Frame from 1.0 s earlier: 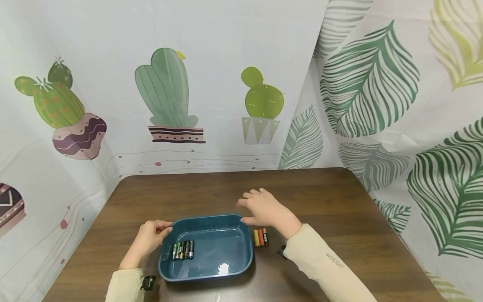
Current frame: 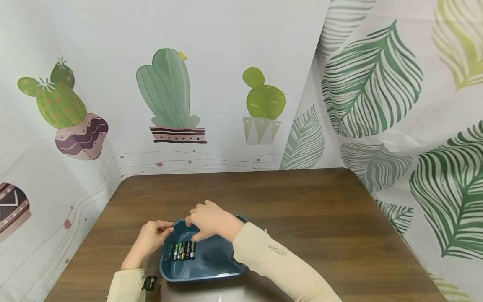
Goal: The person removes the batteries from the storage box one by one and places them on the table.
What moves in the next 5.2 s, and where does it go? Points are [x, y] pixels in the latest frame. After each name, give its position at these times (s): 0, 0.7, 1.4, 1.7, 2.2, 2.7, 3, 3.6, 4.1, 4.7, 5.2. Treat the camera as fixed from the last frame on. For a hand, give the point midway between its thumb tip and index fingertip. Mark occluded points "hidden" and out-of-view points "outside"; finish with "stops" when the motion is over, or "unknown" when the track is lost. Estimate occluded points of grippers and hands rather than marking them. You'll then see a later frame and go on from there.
black and silver battery: [192, 250] [192, 250] [191, 249] [191, 250] [191, 249] [193, 247] [198, 243] [213, 233] [231, 227] [262, 221] [271, 233]
right hand: [191, 235] [191, 251] [191, 253] [191, 253] [192, 252] [195, 251] [197, 247] [211, 235] [231, 229] [263, 226] [273, 235]

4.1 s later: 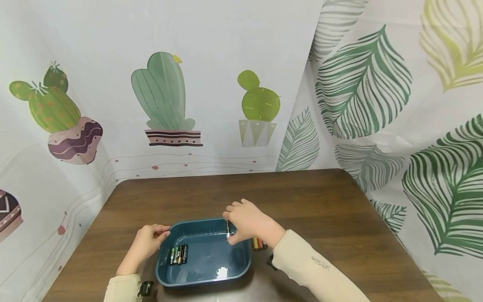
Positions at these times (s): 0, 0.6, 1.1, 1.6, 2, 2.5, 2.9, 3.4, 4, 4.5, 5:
black and silver battery: [228, 229] [259, 223] [267, 235] stops
right hand: [228, 231] [260, 227] [270, 236] [270, 241] [270, 240] [270, 240] [270, 239] [259, 225] [218, 219] [197, 225] [183, 238]

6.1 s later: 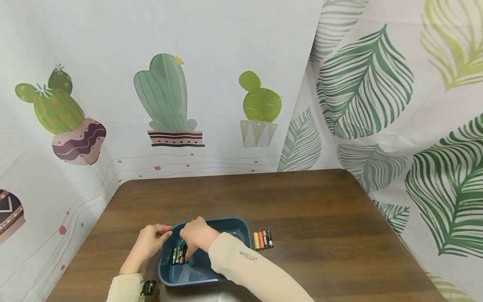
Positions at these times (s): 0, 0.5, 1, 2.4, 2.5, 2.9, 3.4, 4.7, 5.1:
black battery: [186, 253] [186, 254] [185, 254] [187, 253] [187, 252] [188, 245] [202, 239] [255, 220] [268, 227]
right hand: [186, 252] [185, 254] [185, 256] [188, 252] [187, 251] [186, 248] [200, 242] [256, 222] [270, 228]

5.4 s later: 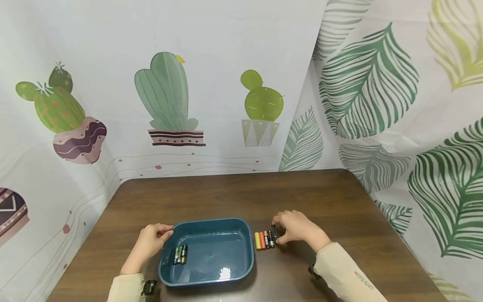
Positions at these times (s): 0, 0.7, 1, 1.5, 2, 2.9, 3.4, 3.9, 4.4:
right hand: [276, 234] [277, 239] [277, 239] [274, 232] [260, 223] [217, 224] [192, 231] [181, 242] [183, 248]

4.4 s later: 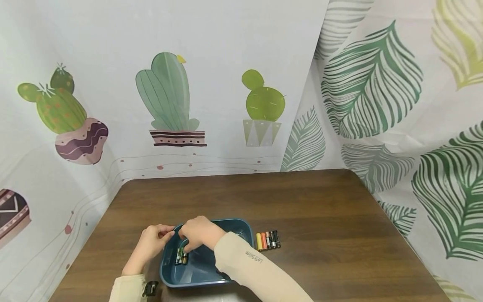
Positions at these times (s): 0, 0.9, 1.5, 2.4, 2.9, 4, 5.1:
black and gold battery: [185, 256] [183, 256] [185, 255] [196, 241] [206, 233] [245, 221] [280, 233]
right hand: [184, 248] [184, 258] [189, 258] [196, 246] [207, 236] [245, 223] [280, 233]

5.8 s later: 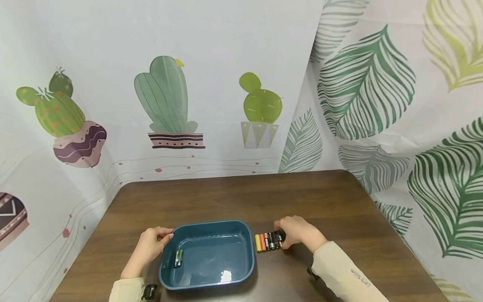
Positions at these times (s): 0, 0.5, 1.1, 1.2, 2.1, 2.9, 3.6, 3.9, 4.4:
right hand: [281, 240] [280, 241] [279, 238] [277, 237] [236, 222] [195, 234] [182, 249] [182, 255] [184, 260]

